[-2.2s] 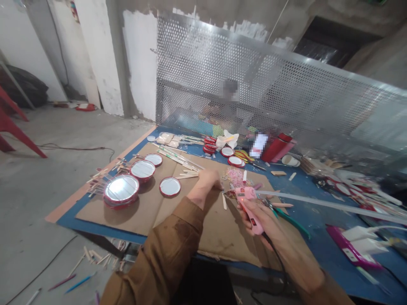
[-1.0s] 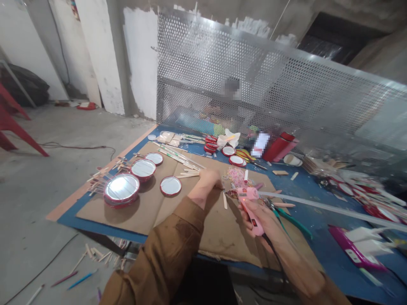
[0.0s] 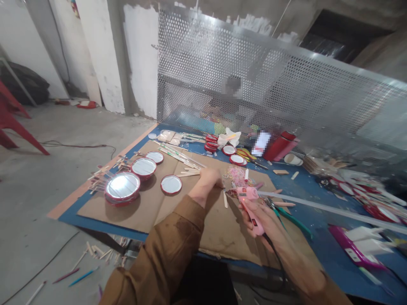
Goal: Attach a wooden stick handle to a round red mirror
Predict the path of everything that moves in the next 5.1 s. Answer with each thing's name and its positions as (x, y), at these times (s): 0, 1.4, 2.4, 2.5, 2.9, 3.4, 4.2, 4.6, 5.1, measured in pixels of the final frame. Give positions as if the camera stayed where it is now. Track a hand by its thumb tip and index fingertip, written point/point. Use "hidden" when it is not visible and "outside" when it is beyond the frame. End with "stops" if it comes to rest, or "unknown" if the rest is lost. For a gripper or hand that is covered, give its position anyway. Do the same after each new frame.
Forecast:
pink hot glue gun: (251, 205) (251, 206) (253, 211) (253, 211) (253, 214) (254, 216) (256, 221) (257, 222) (259, 226)
right hand: (245, 200)/(243, 207) (247, 201)/(245, 210) (246, 203)/(244, 215) (247, 205)/(246, 217) (251, 208)/(251, 220) (251, 209)/(248, 221) (253, 215)/(249, 227) (249, 214)/(245, 226) (249, 218)/(246, 229)

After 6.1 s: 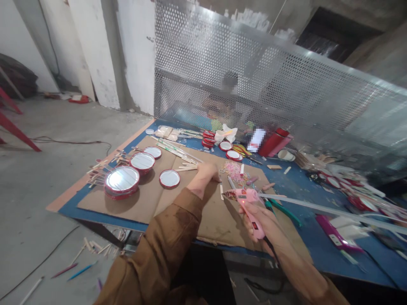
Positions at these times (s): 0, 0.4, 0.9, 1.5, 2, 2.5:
pink hot glue gun: (249, 208) (248, 203) (247, 200) (246, 196) (254, 194) hidden
right hand: (243, 200)/(239, 212) (242, 197)/(242, 208) (242, 193)/(241, 206) (239, 190)/(244, 207) (246, 189)/(242, 198) unknown

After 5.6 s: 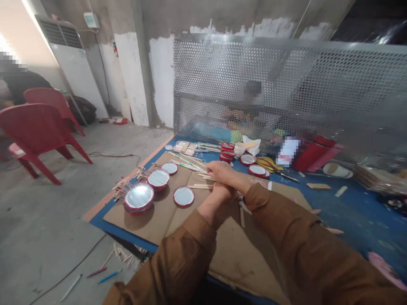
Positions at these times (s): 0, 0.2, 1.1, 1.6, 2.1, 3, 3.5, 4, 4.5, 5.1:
small white tube with red end: (270, 186) (270, 186) (270, 186) (270, 186) (270, 186) (270, 186) (270, 186) (270, 190) (281, 193) (293, 196)
right hand: (211, 172)/(209, 173) (221, 167)/(219, 168) (247, 171)/(243, 172) (226, 160)/(222, 159) (253, 167)/(251, 169) (305, 185)/(302, 183) (318, 190)/(319, 192) (265, 187)/(274, 189) unknown

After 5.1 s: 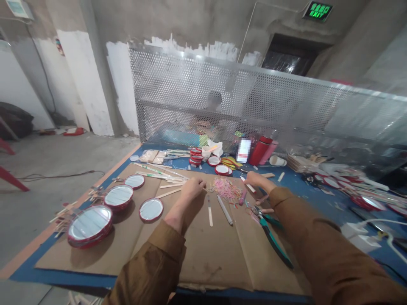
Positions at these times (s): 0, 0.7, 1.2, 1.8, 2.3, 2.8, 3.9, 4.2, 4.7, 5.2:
left hand: (203, 184)/(205, 189) (204, 184)/(205, 190) (204, 185)/(205, 190) (204, 186)/(205, 190) (204, 185)/(205, 190) (204, 185)/(204, 190) (203, 186)/(203, 190) (207, 192)/(206, 193) (209, 189)/(206, 195) (209, 185)/(206, 193)
right hand: (242, 183)/(244, 182) (238, 183)/(244, 185) (247, 184)/(242, 180) (248, 182)/(244, 183) (241, 182)/(239, 184) (228, 176)/(227, 179) (228, 214)/(227, 220) (211, 213)/(216, 221) (195, 290)/(196, 298) outside/(193, 284)

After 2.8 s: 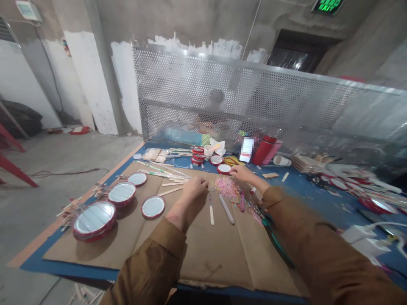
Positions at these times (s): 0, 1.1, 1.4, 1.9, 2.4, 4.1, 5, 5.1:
round red mirror: (153, 207) (153, 207) (153, 207) (153, 207) (153, 207) (153, 207) (211, 202) (220, 209)
right hand: (230, 176)/(229, 178) (229, 213)/(228, 219) (212, 211)/(217, 219) (195, 287)/(196, 294) (205, 303)/(194, 281) (159, 226)/(167, 217) (203, 208)/(210, 187) (215, 214)/(221, 193)

